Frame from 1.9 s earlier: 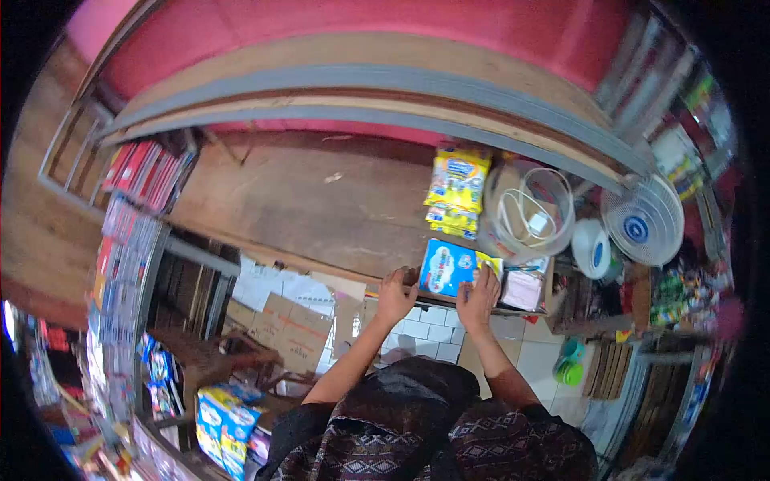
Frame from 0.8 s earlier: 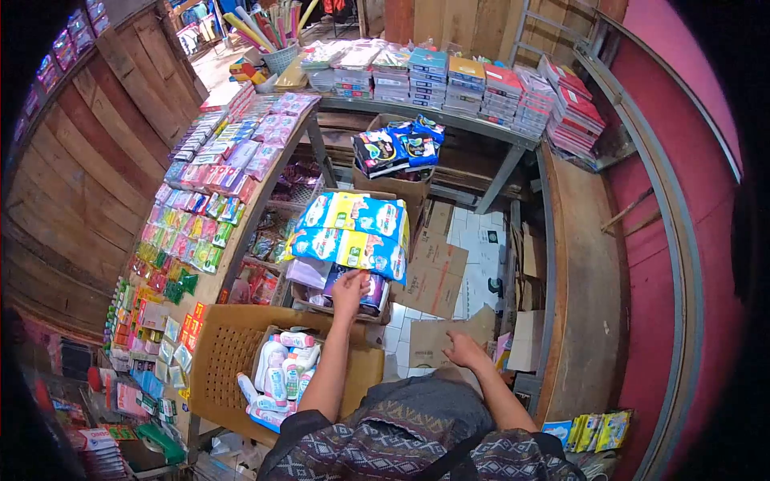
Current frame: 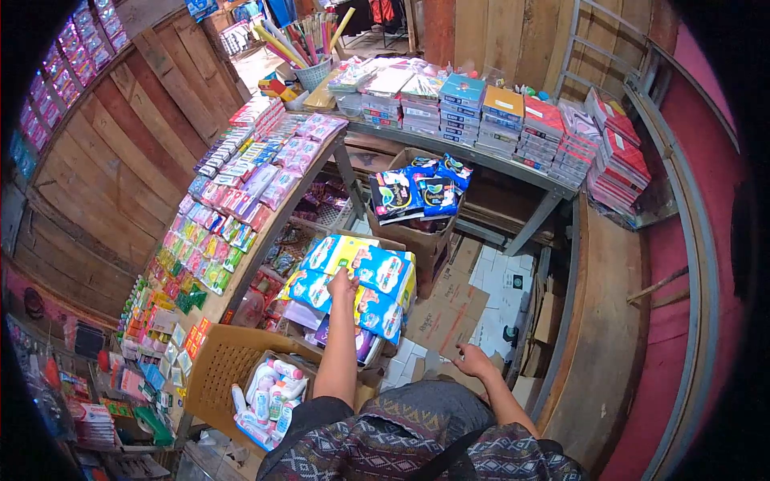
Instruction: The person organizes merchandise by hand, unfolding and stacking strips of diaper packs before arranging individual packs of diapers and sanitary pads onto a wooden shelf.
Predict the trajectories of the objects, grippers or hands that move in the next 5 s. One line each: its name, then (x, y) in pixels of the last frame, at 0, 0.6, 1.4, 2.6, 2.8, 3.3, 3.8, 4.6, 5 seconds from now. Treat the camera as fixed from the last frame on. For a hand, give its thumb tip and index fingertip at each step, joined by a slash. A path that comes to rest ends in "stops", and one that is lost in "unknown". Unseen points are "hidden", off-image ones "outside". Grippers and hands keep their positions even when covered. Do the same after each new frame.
blue and yellow diaper pack strip: (355, 261) (367, 249) (464, 312) (530, 398) (521, 405) (534, 423) (519, 416) (520, 406) (512, 407)
left hand: (345, 266)/(345, 271) (363, 256)/(368, 254) (420, 291)/(442, 288) (524, 461)/(531, 450) (528, 463)/(535, 453) (496, 478)/(521, 462) (484, 443)/(492, 434) (513, 437)/(523, 426) (517, 444)/(525, 432)
right hand: (453, 360)/(458, 347) (460, 347)/(463, 332) (490, 380)/(489, 369) (566, 463)/(579, 448) (537, 475)/(567, 460) (544, 480)/(548, 464) outside/(535, 465) (522, 471)/(529, 460) outside/(559, 471)

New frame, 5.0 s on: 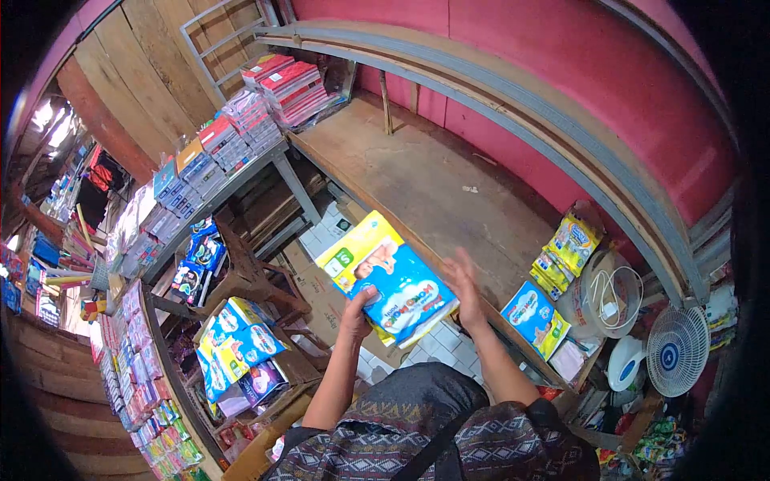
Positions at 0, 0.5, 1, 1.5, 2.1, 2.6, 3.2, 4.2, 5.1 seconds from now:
blue and yellow diaper pack strip: (386, 279) (406, 277) (430, 298) (437, 310) (510, 317) (542, 323) (549, 318) (532, 310) (532, 310)
left hand: (370, 289)/(378, 277) (378, 280)/(394, 271) (398, 294)/(405, 287) (397, 299)/(415, 291) (493, 312)/(493, 302) (527, 314)/(526, 302) (530, 337)/(532, 292) (477, 338)/(468, 314) (228, 385)/(234, 387)
right hand: (458, 270)/(461, 252) (451, 293)/(437, 283) (465, 284)/(468, 279) (478, 290)/(469, 302) (533, 331)/(548, 323) (565, 334)/(575, 330) (540, 344)/(565, 326) (488, 337)/(497, 316) (367, 359)/(362, 338)

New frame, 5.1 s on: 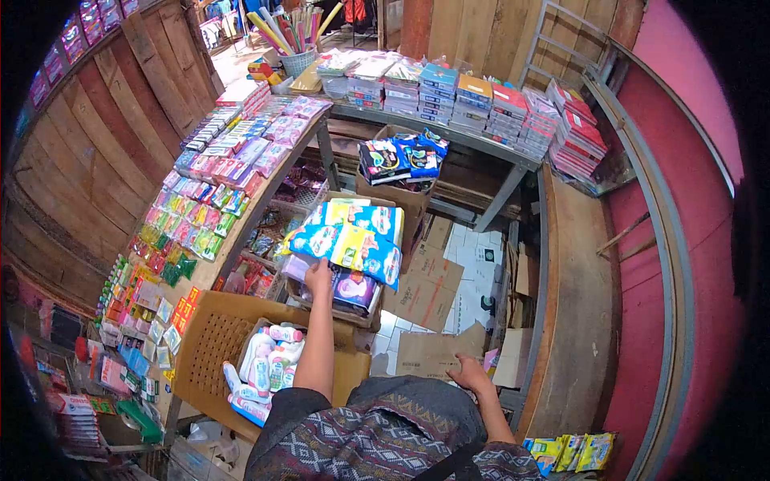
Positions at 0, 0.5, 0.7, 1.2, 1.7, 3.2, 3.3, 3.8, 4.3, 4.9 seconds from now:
blue and yellow diaper pack strip: (345, 249) (347, 242) (361, 232) (460, 251) (497, 278) (524, 358) (533, 374) (550, 472) (535, 478) (537, 478)
left hand: (323, 257)/(322, 262) (324, 242)/(328, 235) (344, 237)/(350, 227) (460, 281)/(465, 270) (445, 270)/(436, 272) (502, 339)/(504, 340) (514, 352)/(517, 352) (551, 450)/(552, 446) (550, 451)/(549, 430) (548, 451)/(550, 429)
right hand: (448, 372)/(459, 354) (441, 354)/(450, 340) (437, 340)/(443, 325) (492, 280)/(472, 272) (516, 293)/(507, 284) (526, 388)/(530, 385) (530, 405)/(535, 404) outside outside outside

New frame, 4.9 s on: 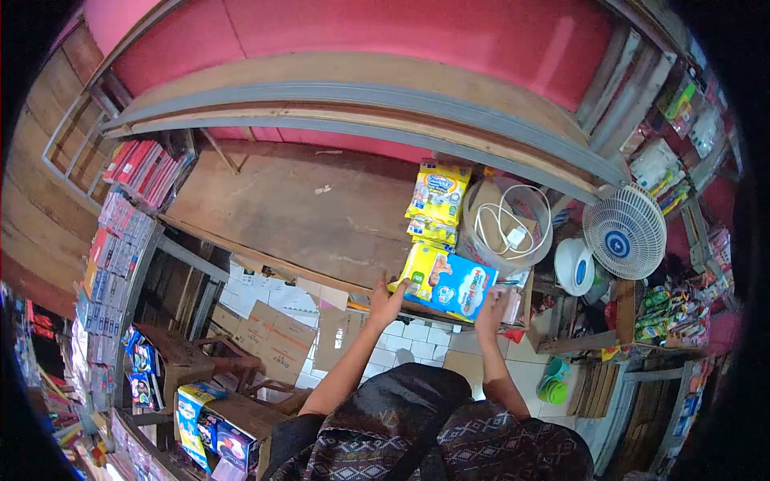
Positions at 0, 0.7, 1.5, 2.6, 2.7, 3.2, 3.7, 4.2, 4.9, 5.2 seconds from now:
blue and yellow diaper pack strip: (192, 418) (192, 418) (196, 428) (164, 340) (172, 330) (241, 310) (257, 321) (254, 304) (249, 314) (245, 318)
left hand: (405, 281)/(382, 272) (262, 383)/(264, 382) (201, 448)/(202, 445) (139, 364)/(145, 344) (139, 357)/(146, 335) (191, 328)/(202, 312) (212, 339)/(219, 332) (233, 334)/(221, 328) (226, 331)/(237, 317) (239, 333)/(239, 322)
right hand: (492, 290)/(508, 286) (311, 375)/(308, 356) (278, 388)/(274, 369) (261, 352)/(271, 341) (258, 332)/(268, 324) (285, 270)/(252, 293) (268, 299)/(256, 305) (259, 289)/(248, 290) (259, 316)/(260, 302) (280, 298)/(287, 275)

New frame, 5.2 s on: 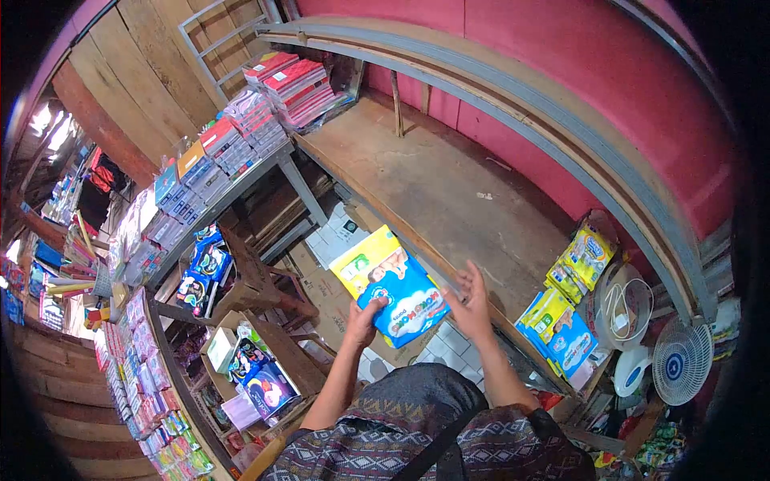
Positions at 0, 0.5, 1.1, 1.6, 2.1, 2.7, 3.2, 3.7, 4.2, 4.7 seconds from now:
blue and yellow diaper pack strip: (390, 286) (441, 288) (526, 301) (573, 335) (569, 333) (565, 332) stops
left hand: (385, 301)/(383, 289) (425, 319)/(420, 298) (490, 289)/(487, 276) (560, 306)/(558, 299) (545, 295)/(538, 302) (552, 315)/(540, 305) (506, 318)/(503, 313) (389, 364)/(387, 365) (342, 410)/(342, 410) (361, 408)/(362, 409)
right hand: (449, 287)/(461, 268) (461, 291)/(460, 284) (552, 322)/(559, 307) (582, 360)/(593, 354) (592, 367)/(594, 368) (589, 365)/(596, 362) (572, 337)/(582, 321) (424, 372)/(424, 348) (356, 397)/(346, 378) (383, 369)/(373, 352)

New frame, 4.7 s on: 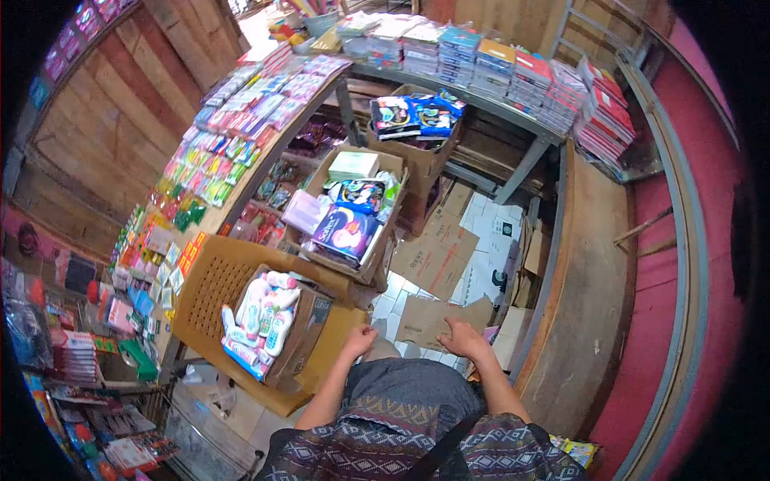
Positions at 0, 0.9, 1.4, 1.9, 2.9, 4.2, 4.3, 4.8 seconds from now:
dark blue and black sanitary pad pack: (395, 115) (394, 115) (386, 111) (426, 121) (564, 339) (538, 413) stops
left hand: (377, 330)/(373, 329) (389, 126)/(373, 133) (366, 109)/(363, 113) (400, 86)/(399, 89) (567, 330)/(572, 315) (560, 405)/(548, 404) (560, 412)/(553, 401) (572, 416)/(584, 398)
right hand: (440, 339)/(449, 320) (478, 287)/(492, 277) (473, 268)/(485, 266) (483, 182)/(490, 180) (559, 359)/(568, 357) (508, 443)/(520, 447) (507, 442)/(519, 447) (549, 457)/(558, 458)

